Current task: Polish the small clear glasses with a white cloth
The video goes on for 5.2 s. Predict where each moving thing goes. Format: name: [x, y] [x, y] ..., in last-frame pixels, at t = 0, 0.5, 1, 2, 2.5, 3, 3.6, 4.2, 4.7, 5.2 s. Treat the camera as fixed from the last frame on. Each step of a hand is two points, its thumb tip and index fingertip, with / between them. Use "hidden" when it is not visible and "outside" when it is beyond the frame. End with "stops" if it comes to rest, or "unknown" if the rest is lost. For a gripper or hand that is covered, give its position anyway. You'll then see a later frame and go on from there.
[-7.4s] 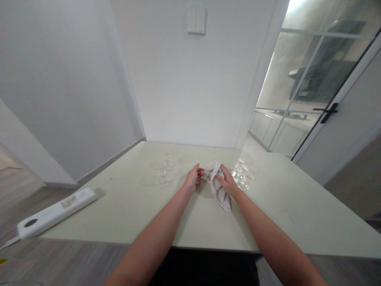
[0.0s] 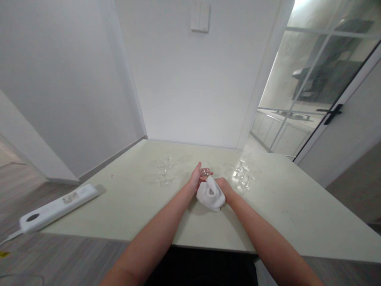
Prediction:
white cloth: [211, 195] [211, 195] [211, 195] [212, 192] [212, 191] [213, 185] [213, 178] [204, 183] [221, 171] [225, 175]
small clear stemmed glass: [206, 173] [206, 174] [206, 172] [229, 155] [230, 157] [232, 157] hidden hidden hidden hidden
left hand: [200, 162]/[209, 168] [201, 163]/[209, 169] [204, 161]/[207, 167] [235, 158]/[227, 149] [238, 160]/[230, 151] [238, 160]/[229, 149] [213, 174]/[215, 169] [200, 161]/[205, 163] [222, 184]/[227, 177] [175, 155]/[170, 151]

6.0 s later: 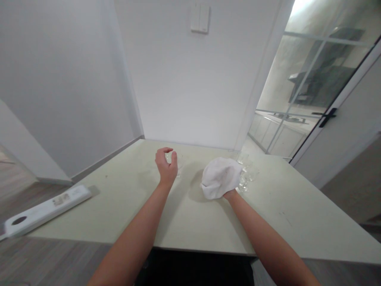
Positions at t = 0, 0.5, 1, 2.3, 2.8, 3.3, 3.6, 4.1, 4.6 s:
white cloth: [220, 177] hidden hidden [211, 190] [209, 190] [212, 185] [210, 194] [214, 194] [213, 195]
small clear stemmed glass: [169, 161] [183, 164] [202, 180] [204, 173] [202, 175] [205, 172] [207, 180] [212, 181] [210, 180]
left hand: [175, 153]/[172, 151] [192, 166]/[182, 159] [204, 185]/[206, 176] [198, 172]/[199, 171] [195, 167]/[196, 171] [193, 165]/[193, 168] [197, 168]/[198, 170] stops

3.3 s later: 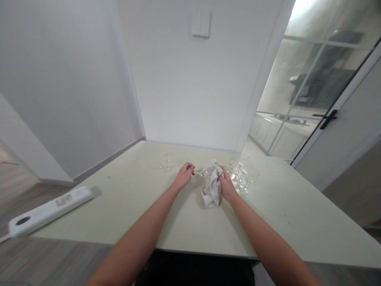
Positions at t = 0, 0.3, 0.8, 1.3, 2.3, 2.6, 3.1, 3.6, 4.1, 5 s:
white cloth: [213, 186] [211, 195] [214, 195] [214, 196] [214, 198] [216, 197] [217, 198] [217, 198] [220, 198] [208, 193]
small clear stemmed glass: [205, 173] [207, 181] [212, 182] [211, 181] [210, 181] [210, 181] [211, 181] [211, 181] [213, 180] [202, 174]
left hand: [193, 167]/[194, 169] [198, 169]/[198, 171] [201, 170]/[202, 173] [200, 170]/[201, 173] [199, 170]/[200, 173] [199, 170]/[201, 173] [199, 170]/[201, 173] [199, 169]/[200, 172] [199, 168]/[200, 171] [207, 174]/[204, 168]
right hand: [215, 175]/[215, 167] [208, 184]/[208, 174] [211, 183]/[210, 178] [209, 183]/[209, 179] [210, 183]/[208, 181] [210, 184]/[209, 180] [210, 184]/[209, 182] [209, 185]/[209, 183] [213, 180]/[210, 180] [203, 184]/[202, 178]

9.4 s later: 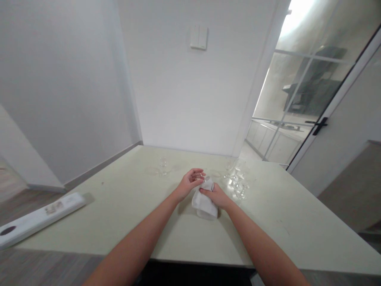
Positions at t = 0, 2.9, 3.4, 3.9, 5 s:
white cloth: [204, 201] hidden [203, 203] [206, 187] hidden
small clear stemmed glass: [201, 177] [228, 174] hidden hidden hidden
small clear stemmed glass: [164, 167] [164, 167] [164, 167] [179, 164] [201, 187]
left hand: [203, 181]/[202, 172] [232, 178]/[225, 169] [176, 161]/[160, 153] [188, 167]/[182, 160] [205, 195]/[204, 184]

